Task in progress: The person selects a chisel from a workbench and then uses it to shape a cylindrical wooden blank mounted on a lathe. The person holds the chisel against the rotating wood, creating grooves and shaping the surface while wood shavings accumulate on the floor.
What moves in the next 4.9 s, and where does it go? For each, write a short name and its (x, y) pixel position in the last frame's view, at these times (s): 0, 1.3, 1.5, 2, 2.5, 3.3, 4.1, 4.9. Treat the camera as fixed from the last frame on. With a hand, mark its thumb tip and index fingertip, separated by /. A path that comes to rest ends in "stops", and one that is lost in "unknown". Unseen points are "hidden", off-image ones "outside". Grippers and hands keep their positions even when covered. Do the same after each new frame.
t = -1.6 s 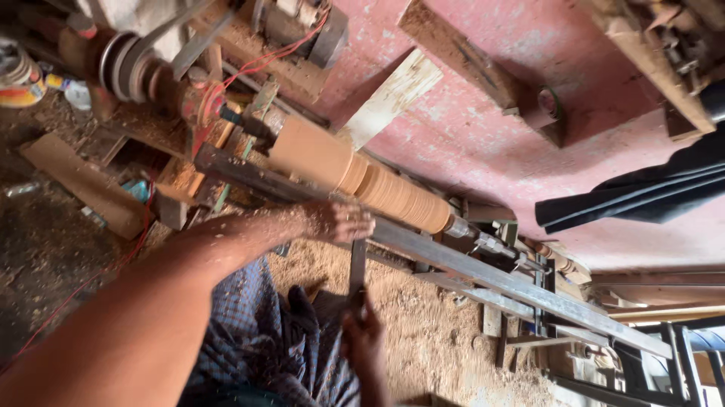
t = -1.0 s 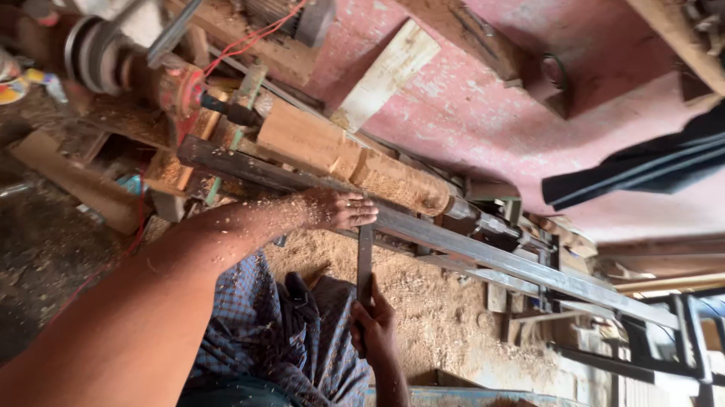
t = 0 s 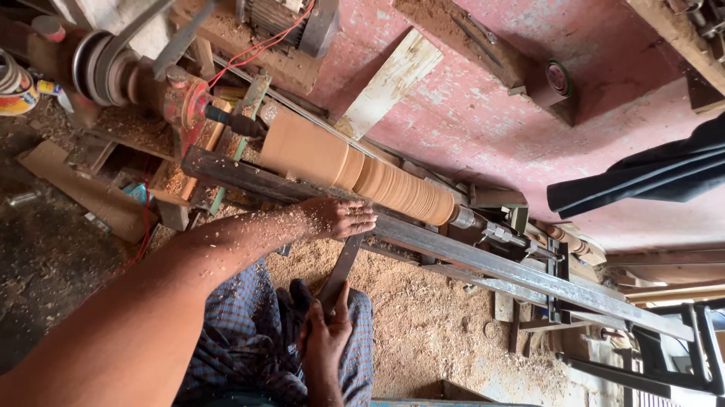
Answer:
flat steel chisel: (339, 275) (351, 278) (360, 280) (373, 277) (380, 296) (405, 302) (392, 300) (395, 296)
left hand: (355, 221)/(374, 223) (368, 223)/(385, 223) (368, 221)/(386, 226) (366, 233)/(384, 223) (368, 237)/(404, 245) (387, 240)/(419, 253) (381, 245)/(411, 248) (384, 242)/(414, 246)
right hand: (315, 304)/(346, 283) (327, 309)/(357, 288) (339, 315)/(367, 292) (359, 316)/(375, 286) (350, 328)/(379, 308) (387, 342)/(410, 320) (383, 334)/(402, 312) (381, 336)/(398, 314)

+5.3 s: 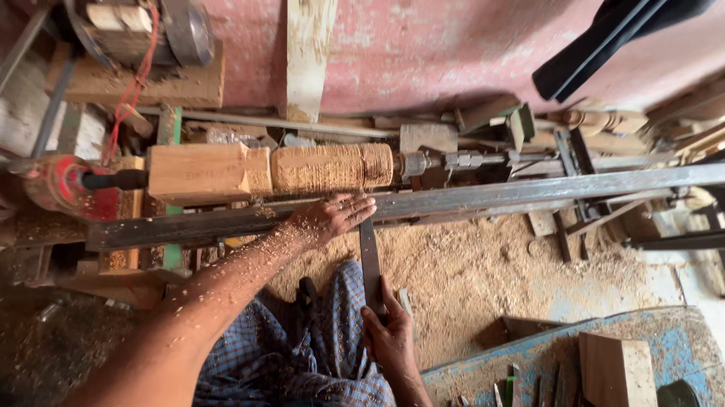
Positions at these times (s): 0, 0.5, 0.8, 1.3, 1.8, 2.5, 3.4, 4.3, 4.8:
flat steel chisel: (370, 269) (375, 263) (377, 265) (377, 271) (377, 265) (384, 270) (394, 268) (384, 263) (380, 267)
left hand: (344, 212)/(374, 207) (346, 213)/(374, 204) (350, 215)/(376, 207) (350, 217)/(378, 208) (349, 211)/(378, 202) (358, 220)/(382, 206) (358, 220)/(384, 209) (351, 218)/(378, 208) (354, 224)/(378, 213)
right hand: (364, 312)/(383, 279) (374, 308)/(389, 275) (372, 308)/(389, 277) (373, 311)/(392, 281) (373, 309)/(390, 278) (379, 311)/(394, 281) (397, 306)/(409, 274) (389, 309)/(398, 276) (379, 315)/(394, 283)

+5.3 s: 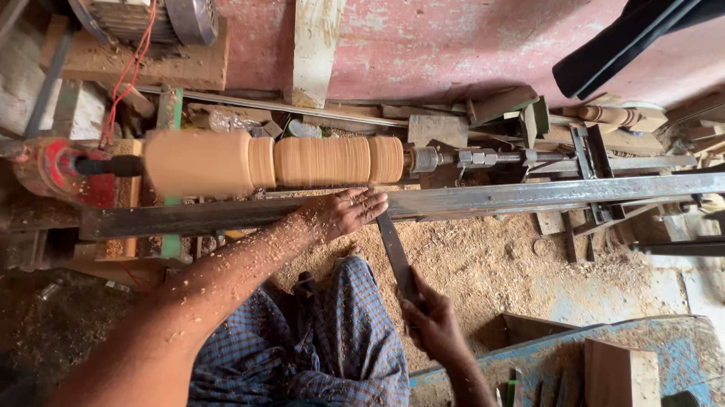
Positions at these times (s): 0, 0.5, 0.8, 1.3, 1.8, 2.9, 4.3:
flat steel chisel: (398, 259) (390, 263) (391, 263) (363, 269) stops
left hand: (365, 206)/(388, 204) (344, 215)/(380, 212) (352, 205)/(378, 206) (333, 212)/(368, 211) (338, 217)/(368, 210) stops
right hand: (410, 305)/(417, 272) (385, 317)/(403, 280) (383, 305)/(400, 268) (355, 317)/(375, 280) (355, 316)/(376, 282) (356, 313)/(378, 277) (361, 315)/(380, 280)

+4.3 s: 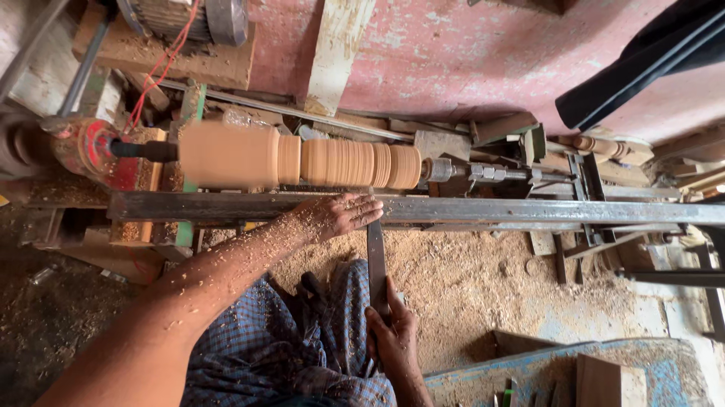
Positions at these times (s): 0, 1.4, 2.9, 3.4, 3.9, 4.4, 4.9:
right hand: (371, 311)/(389, 279) (360, 307)/(379, 277) (362, 304)/(383, 272) (352, 302)/(376, 274) (362, 309)/(384, 277) (351, 300)/(375, 273) (359, 302)/(384, 275)

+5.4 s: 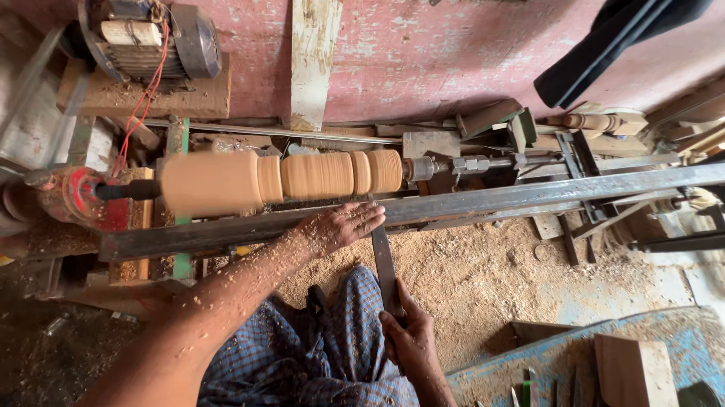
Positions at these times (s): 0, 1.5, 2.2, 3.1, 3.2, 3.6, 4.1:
flat steel chisel: (385, 270) (390, 272) (397, 265) (378, 270) (378, 271) (382, 275) (369, 272)
right hand: (384, 314)/(400, 281) (393, 315)/(404, 280) (403, 309)/(410, 274) (374, 315)/(391, 281) (374, 316)/(391, 282) (382, 320)/(394, 283) (366, 315)/(382, 286)

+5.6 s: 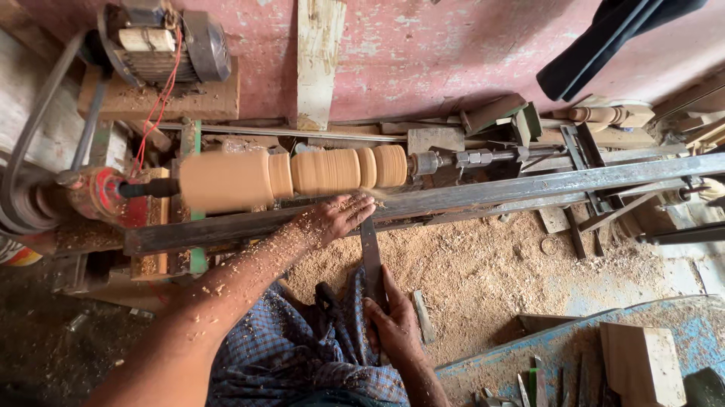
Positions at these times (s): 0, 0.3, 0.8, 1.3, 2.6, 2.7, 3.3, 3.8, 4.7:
flat steel chisel: (372, 261) (385, 269) (398, 266) (415, 268) (409, 262) (407, 265) (407, 262) (411, 264) (414, 272)
left hand: (352, 213)/(372, 204) (364, 220)/(389, 213) (374, 224)/(396, 217) (375, 220)/(395, 209) (375, 217)/(393, 197) (374, 223)/(398, 210) (357, 198)/(383, 181) (359, 196)/(388, 197) (361, 194)/(384, 205)
right hand: (368, 301)/(387, 268) (376, 308)/(397, 276) (393, 307)/(411, 271) (417, 300)/(427, 265) (407, 304)/(419, 270) (407, 307)/(419, 273) (411, 303)/(422, 267) (414, 309)/(424, 272) (416, 315)/(425, 277)

